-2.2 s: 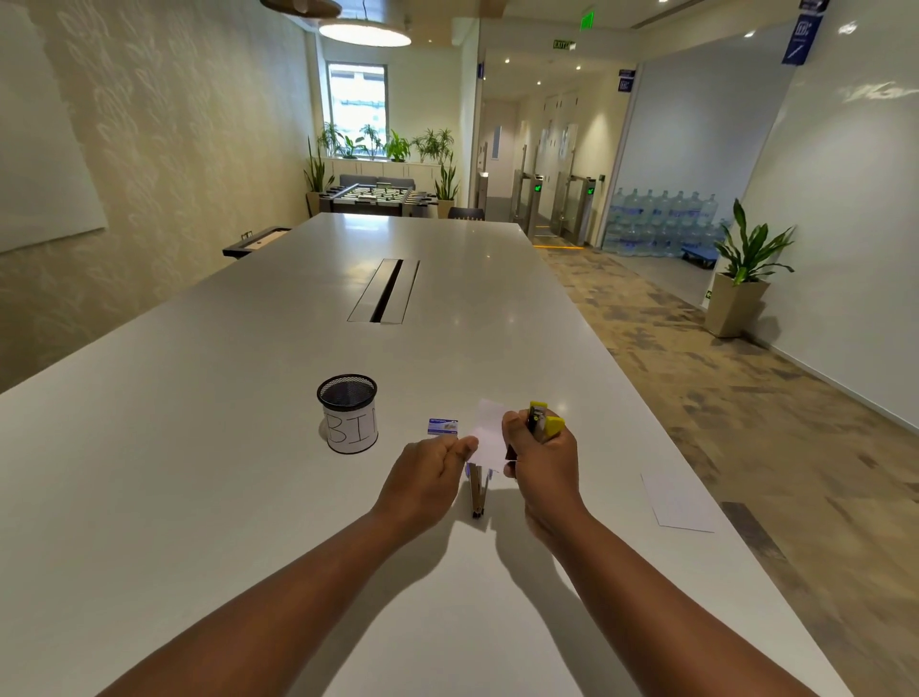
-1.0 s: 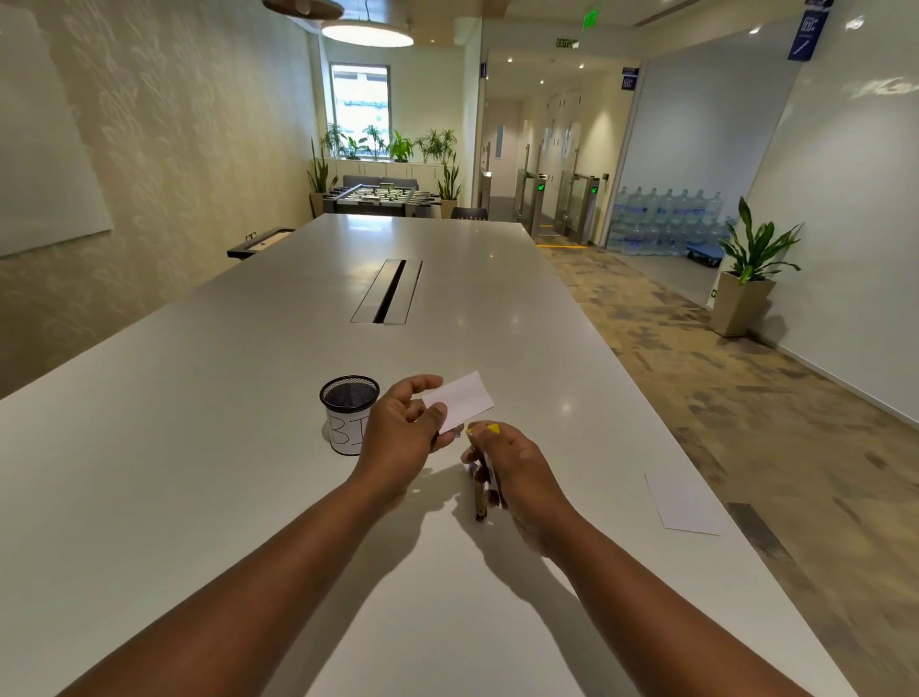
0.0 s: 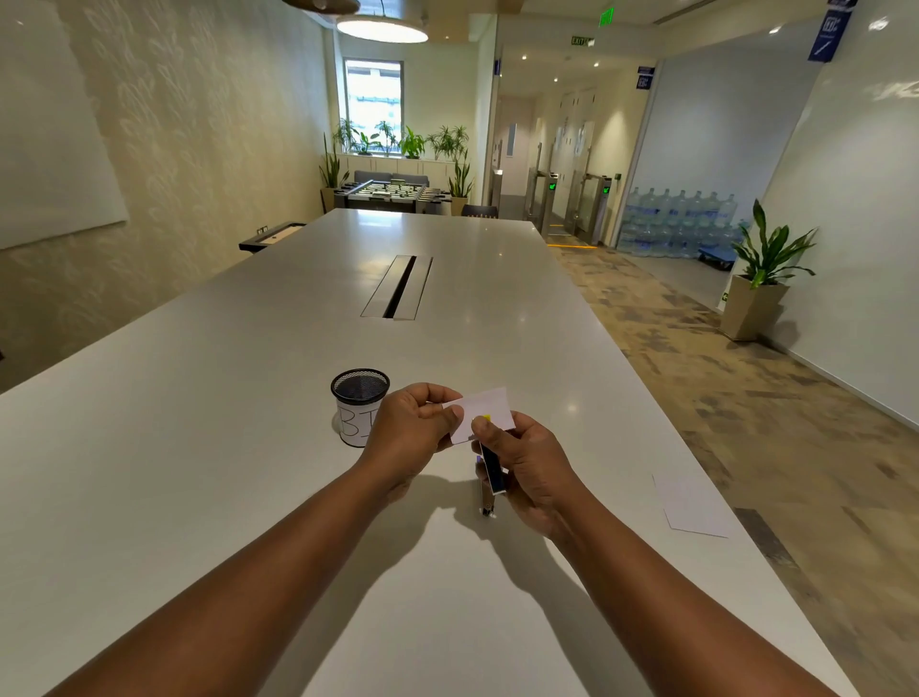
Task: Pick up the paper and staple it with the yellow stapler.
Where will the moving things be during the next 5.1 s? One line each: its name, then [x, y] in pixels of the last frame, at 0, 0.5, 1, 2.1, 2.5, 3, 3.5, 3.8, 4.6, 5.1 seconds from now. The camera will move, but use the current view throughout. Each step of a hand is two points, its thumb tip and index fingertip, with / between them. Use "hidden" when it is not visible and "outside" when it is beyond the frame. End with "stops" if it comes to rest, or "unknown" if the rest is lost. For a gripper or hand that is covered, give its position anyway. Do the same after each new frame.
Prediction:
small white paper slip: [481, 412] [483, 417] [480, 414] [466, 415] [475, 413] [496, 402] [480, 406] [477, 401] [483, 384] [482, 378]
yellow stapler: [491, 454] [490, 455] [486, 457] [538, 473] [539, 478] [540, 485] [542, 495] stops
left hand: [457, 411]/[459, 406] [459, 414]/[461, 409] [454, 411]/[456, 405] [446, 414]/[447, 407] [456, 410]/[455, 405] [481, 415]/[478, 406] [459, 402]/[469, 389] [447, 398]/[460, 390] [461, 379]/[466, 380] [462, 370]/[465, 372]
right hand: [472, 421]/[469, 420] [472, 417]/[469, 418] [468, 429]/[466, 424] [518, 466]/[554, 468] [490, 437]/[489, 407] [492, 420]/[493, 422] [507, 415]/[507, 395] [508, 402]/[498, 396] [518, 378]/[505, 376] [516, 373]/[505, 373]

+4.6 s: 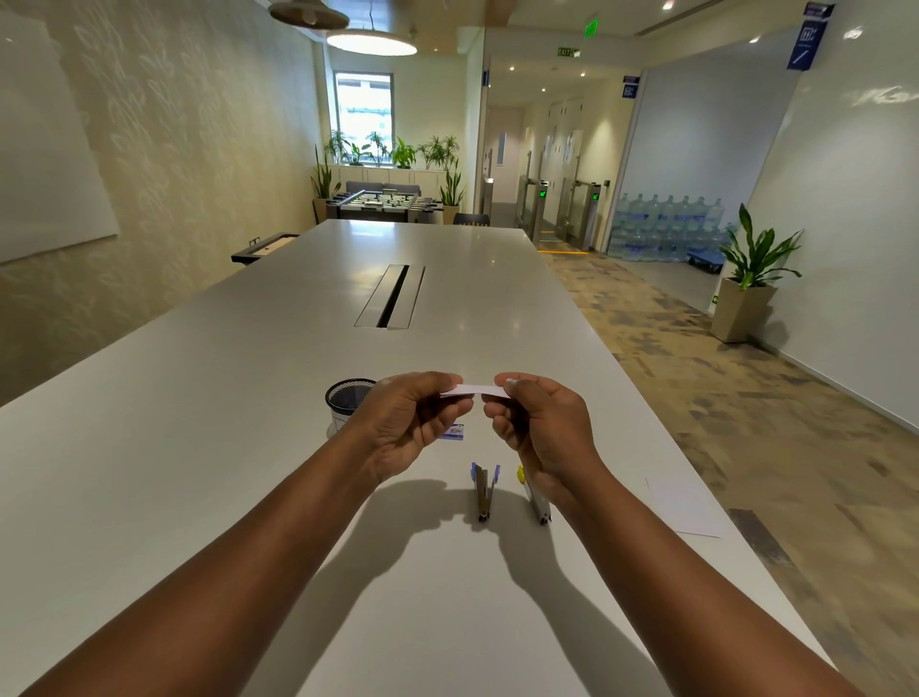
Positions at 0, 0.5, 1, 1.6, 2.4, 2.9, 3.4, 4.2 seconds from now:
small white paper slip: [475, 391] [474, 385] [473, 390] [481, 399] [476, 407] [471, 413] [445, 432] hidden
left hand: [453, 387]/[459, 388] [454, 378]/[457, 380] [456, 386]/[456, 384] [476, 400]/[466, 393] [471, 398]/[462, 397] [454, 410]/[448, 400] [402, 460]/[413, 458] [311, 459]/[318, 462]
right hand: [509, 384]/[496, 382] [507, 380]/[497, 380] [503, 380]/[494, 380] [497, 392]/[492, 386] [494, 396]/[491, 390] [485, 414]/[493, 398] [477, 433]/[466, 431] [358, 394]/[358, 398]

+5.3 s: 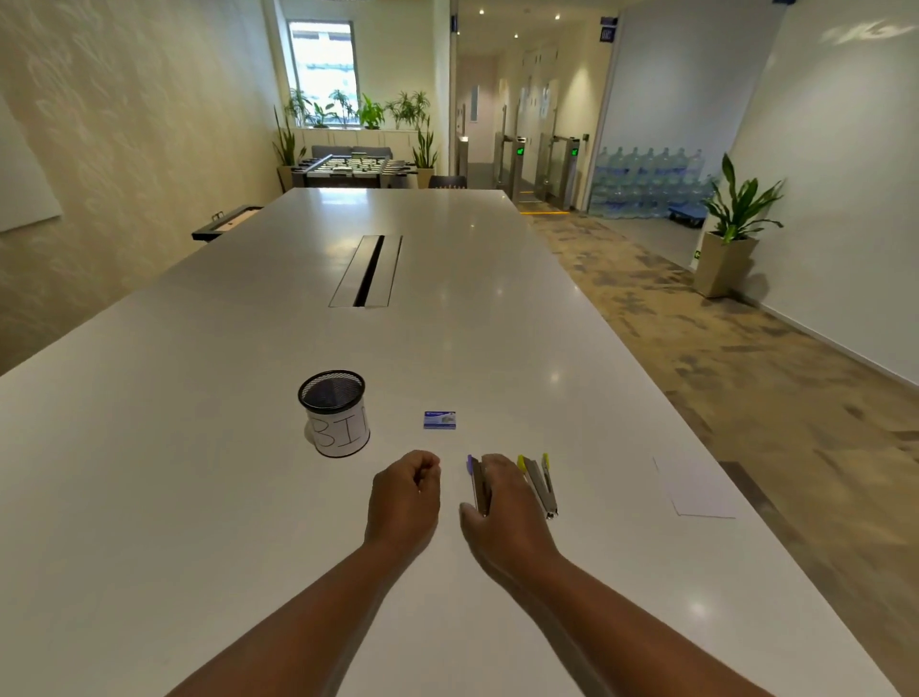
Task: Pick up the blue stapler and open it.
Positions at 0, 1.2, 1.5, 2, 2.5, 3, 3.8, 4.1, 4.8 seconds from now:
blue stapler: [478, 484] [464, 475] [478, 494] [454, 490] [464, 513] [462, 516] stops
left hand: [433, 468]/[442, 463] [446, 462]/[450, 481] [439, 458]/[445, 478] [403, 452]/[419, 441] [421, 455]/[430, 452] [433, 454]/[436, 442] [434, 456]/[454, 447] [439, 458]/[458, 448] [422, 440]/[424, 410]
right hand: [466, 503]/[475, 482] [468, 455]/[473, 484] [489, 452]/[489, 473] [470, 491]/[478, 495] [472, 520]/[481, 531] [451, 500]/[448, 463] [449, 504]/[450, 472] [450, 502]/[452, 476] [464, 443]/[460, 422]

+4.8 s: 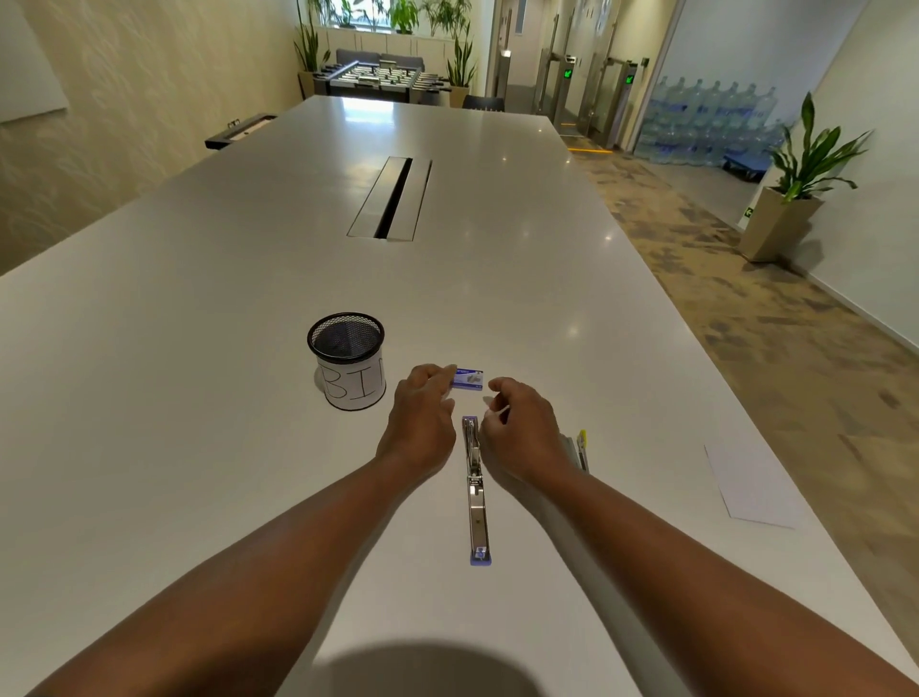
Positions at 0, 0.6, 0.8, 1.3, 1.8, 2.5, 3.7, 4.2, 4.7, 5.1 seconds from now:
small strip of staples: hidden hidden hidden hidden hidden hidden [483, 406] [483, 406] [483, 402] [469, 389]
left hand: [444, 400]/[448, 366] [471, 383]/[477, 370] [469, 381]/[473, 369] [466, 380]/[471, 367] [467, 380]/[472, 367] [468, 380]/[471, 366] [469, 378]/[472, 364] [469, 378]/[473, 365] [455, 388]/[463, 362] [462, 396]/[476, 380]
right hand: [493, 410]/[489, 386] [479, 392]/[478, 372] [482, 391]/[482, 379] [499, 373]/[486, 373] [497, 374]/[491, 383] [486, 380]/[495, 386] [486, 380]/[493, 374] [486, 383]/[491, 376] [489, 402]/[488, 398] [475, 400]/[489, 398]

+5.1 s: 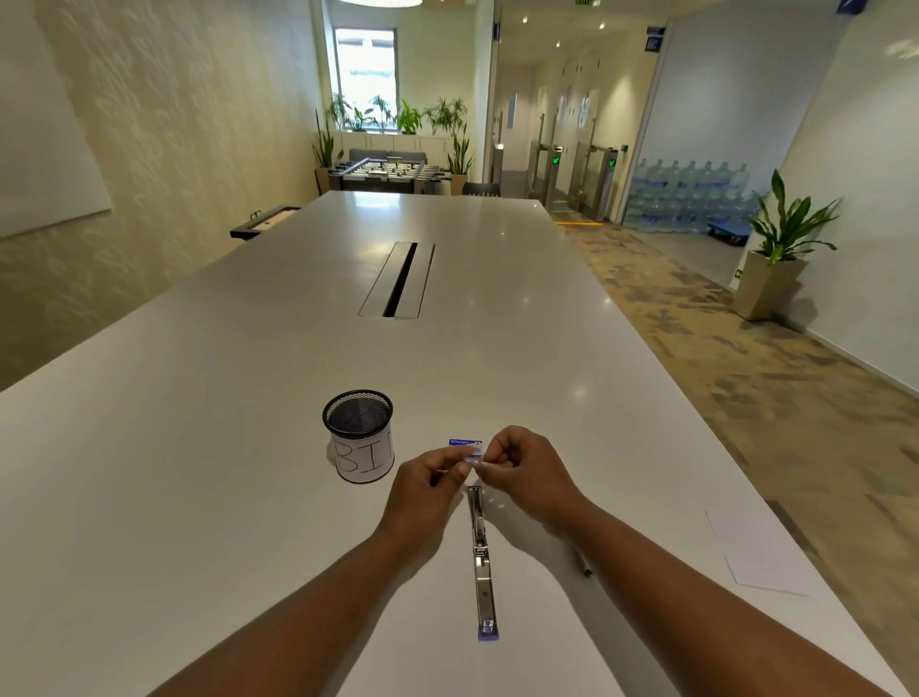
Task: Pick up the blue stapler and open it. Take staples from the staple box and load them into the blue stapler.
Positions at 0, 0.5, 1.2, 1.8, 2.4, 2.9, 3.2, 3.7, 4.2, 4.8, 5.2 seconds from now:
blue stapler: [481, 560] [481, 559] [485, 561] [482, 557] [485, 557] [484, 555] [492, 541] [488, 543] [480, 526] [487, 507] [480, 528]
small strip of staples: [472, 460] [468, 491] hidden hidden hidden hidden hidden hidden hidden hidden hidden
left hand: [466, 467]/[478, 452] [461, 486]/[467, 494] [470, 497]/[476, 514] [472, 515]/[471, 489] [464, 499]/[466, 495] [453, 507]/[461, 501] [475, 503]/[466, 506] [476, 519]/[469, 525] [466, 523]/[463, 524] [485, 522]/[480, 488] [466, 498]/[462, 515]
right hand: [478, 470]/[491, 468] [474, 538]/[488, 542] [469, 549]/[490, 553] [469, 548]/[486, 554] [472, 548]/[479, 513] [468, 552]/[486, 526] [485, 550]/[493, 519] [486, 557]/[506, 542] [530, 526]/[507, 526] [484, 531]/[483, 489] [472, 549]/[467, 526]

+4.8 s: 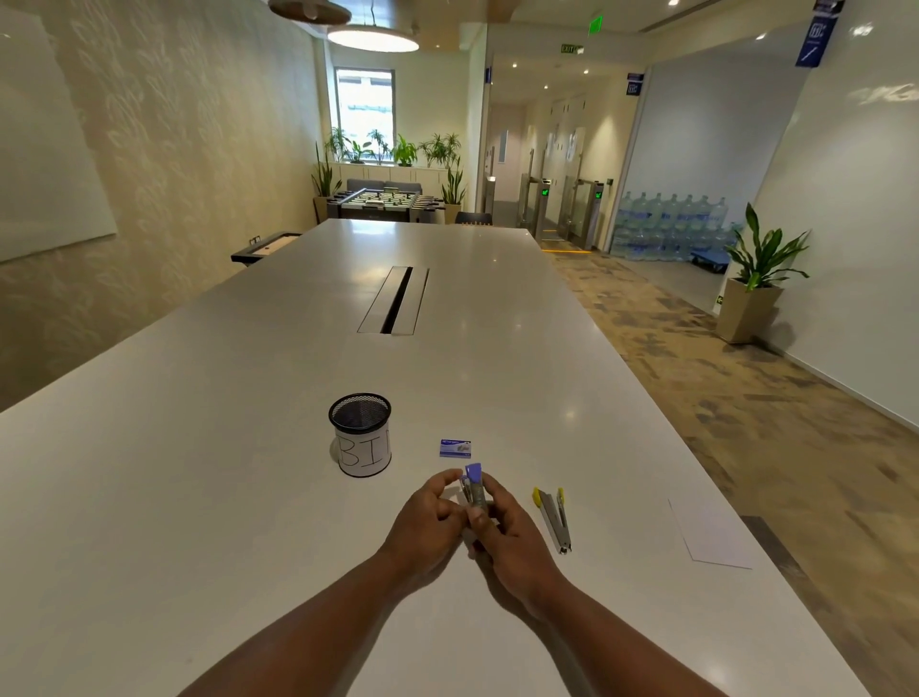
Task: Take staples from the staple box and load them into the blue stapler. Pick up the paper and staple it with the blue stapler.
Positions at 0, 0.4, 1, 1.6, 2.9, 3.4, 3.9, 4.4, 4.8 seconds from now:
blue stapler: [474, 494] [467, 512] [459, 529] [459, 532] [732, 534] [734, 537] [734, 539] [617, 503] [597, 451]
small white paper slip: [709, 530] [709, 530] [709, 530] [709, 530] [709, 530] [703, 521] [697, 519] [597, 465] [535, 429]
left hand: [471, 505]/[468, 478] [455, 482]/[452, 499] [449, 477]/[455, 516] [445, 476]/[448, 516] [665, 536]/[658, 518] [696, 545]/[664, 481] [663, 507]/[666, 507] [563, 420]/[564, 436] [514, 428]/[512, 419]
right hand: [470, 510]/[470, 475] [460, 526]/[456, 508] [442, 532]/[463, 541] [446, 533]/[463, 542] [728, 548]/[740, 552] [708, 536]/[731, 545] [700, 530]/[717, 542] [617, 499]/[615, 501] [552, 442]/[564, 439]

